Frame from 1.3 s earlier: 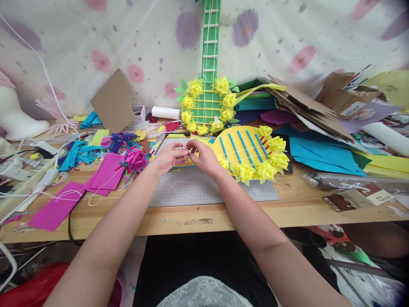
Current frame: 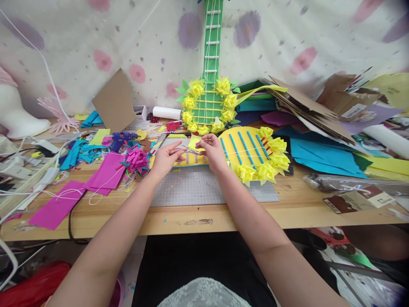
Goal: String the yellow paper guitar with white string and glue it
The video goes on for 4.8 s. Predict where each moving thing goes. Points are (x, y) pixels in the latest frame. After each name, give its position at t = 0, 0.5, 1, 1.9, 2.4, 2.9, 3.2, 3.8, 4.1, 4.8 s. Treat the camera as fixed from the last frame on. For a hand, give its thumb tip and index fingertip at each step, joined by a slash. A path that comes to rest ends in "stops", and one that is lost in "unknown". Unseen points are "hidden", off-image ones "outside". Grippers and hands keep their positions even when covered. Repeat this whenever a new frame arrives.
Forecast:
white string: (194, 150) (192, 153) (196, 152) (195, 147) (195, 148) (192, 139) (193, 143) (203, 130) (199, 131) (178, 129)
small lilac paper tube: (184, 148) (176, 151) hidden hidden hidden hidden (187, 139) (192, 136) (194, 134) (177, 131)
left hand: (186, 151)/(183, 143) (175, 144)/(175, 139) (193, 158)/(192, 156) (195, 158)/(185, 156) (194, 146)/(194, 155) (195, 140)/(189, 151) (196, 138)/(186, 146) (206, 130)/(202, 142) (201, 131)/(196, 140) (183, 126)/(181, 134)
right hand: (199, 142)/(203, 140) (198, 142)/(201, 137) (200, 143)/(202, 137) (196, 142)/(193, 142) (199, 139)/(198, 135) (193, 142)/(196, 136) (193, 142)/(203, 136) (203, 128)/(212, 123) (204, 125)/(205, 124) unknown

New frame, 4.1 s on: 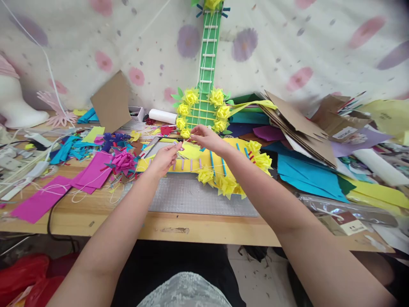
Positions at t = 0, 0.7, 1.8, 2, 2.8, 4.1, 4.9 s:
yellow paper guitar: (219, 164) hidden (211, 183) stops
white string: (185, 142) (166, 137) (176, 149) (176, 149) (162, 141) (164, 143) (165, 144)
small lilac paper tube: (180, 145) (165, 139) (172, 146) (172, 146) (163, 147) stops
white and blue scissors: hidden hidden (230, 148) (233, 148) (194, 147) (189, 154) (192, 151)
left hand: (185, 143)/(181, 150) (171, 136)/(170, 142) (179, 146)/(179, 151) (178, 146)/(179, 149) (164, 143)/(168, 146) stops

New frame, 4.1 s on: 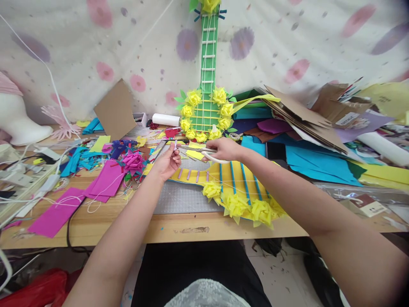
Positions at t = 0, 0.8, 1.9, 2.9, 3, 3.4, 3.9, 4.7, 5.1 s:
white string: (175, 144) (176, 144) (186, 152) (193, 151) (194, 151) (195, 151) (196, 157) stops
small lilac paper tube: (175, 148) (176, 149) (182, 148) (188, 148) (189, 148) (192, 150) (189, 157) hidden hidden
white and blue scissors: (204, 151) (206, 148) (227, 148) (245, 147) stops
left hand: (174, 141)/(178, 146) (175, 140)/(179, 145) (187, 151)/(189, 149) (193, 149)/(193, 151) (194, 149)/(193, 153) (195, 148)/(195, 153) (192, 158)/(194, 154) (192, 156)/(194, 158) (190, 155)/(192, 154)
right hand: (202, 159)/(212, 154) (203, 155)/(214, 151) (222, 144)/(219, 141) (197, 151)/(197, 153) (196, 152)/(197, 154) stops

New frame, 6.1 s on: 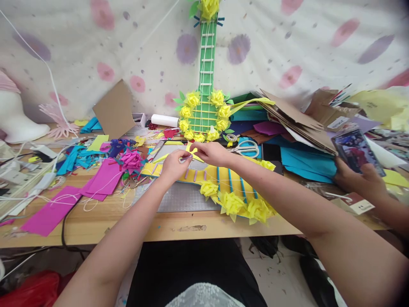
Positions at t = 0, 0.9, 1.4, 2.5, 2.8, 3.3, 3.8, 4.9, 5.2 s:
left hand: (191, 158)/(191, 157) (186, 153)/(187, 149) (194, 155)/(190, 153) (189, 153)/(188, 154) (187, 155)/(188, 155) (187, 155)/(188, 155) (187, 156)/(187, 157) (194, 157)/(187, 154) (190, 157)/(185, 151)

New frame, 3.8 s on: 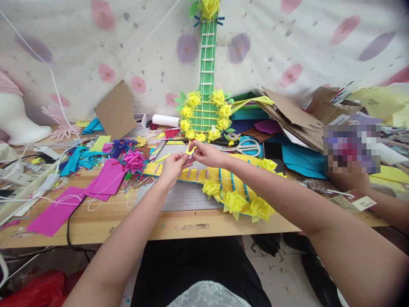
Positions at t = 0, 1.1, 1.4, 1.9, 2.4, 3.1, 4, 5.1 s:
white string: (191, 155) (193, 154) (191, 154) (189, 154) (188, 154) (188, 157) (184, 153) (151, 157)
small lilac paper tube: hidden hidden (190, 151) (186, 153) (183, 148) (182, 151) (180, 154) (122, 147)
left hand: (190, 155)/(189, 156) (196, 156)/(190, 154) (192, 156)/(188, 151) (184, 152)/(178, 151) (184, 149)/(185, 156) (184, 156)/(184, 160) (180, 154)/(178, 159) (122, 143)/(116, 147)
right hand: (196, 156)/(191, 153) (193, 153)/(193, 152) (191, 154)/(193, 154) (191, 157)/(189, 158) (184, 152)/(186, 155) (184, 154)/(187, 157) (182, 147)/(184, 151) (176, 166)/(176, 167)

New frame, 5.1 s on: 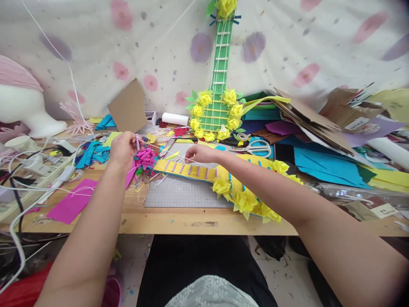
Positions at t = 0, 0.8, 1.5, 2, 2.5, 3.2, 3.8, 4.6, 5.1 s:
white string: (163, 153) (159, 158) (163, 144) (163, 147) (165, 154) (156, 160) (157, 165) (145, 161) (155, 160)
small lilac paper tube: (137, 142) (152, 145) (162, 147) (163, 150) (160, 153) (157, 156) (167, 158) (163, 154) (164, 154)
left hand: (137, 138)/(132, 141) (143, 151)/(142, 155) (162, 156)/(158, 162) (164, 159)/(162, 165) (160, 161)/(158, 166) (154, 155)/(154, 162) (148, 161)/(147, 162) (138, 159)/(137, 159) (151, 160)/(150, 161)
right hand: (186, 163)/(186, 164) (167, 152)/(169, 151) (164, 135)/(164, 135) (162, 139)/(164, 138) (179, 146)/(175, 137) (157, 170)/(159, 160) (165, 165)/(163, 155) (161, 162)/(162, 155) (158, 161)/(163, 154)

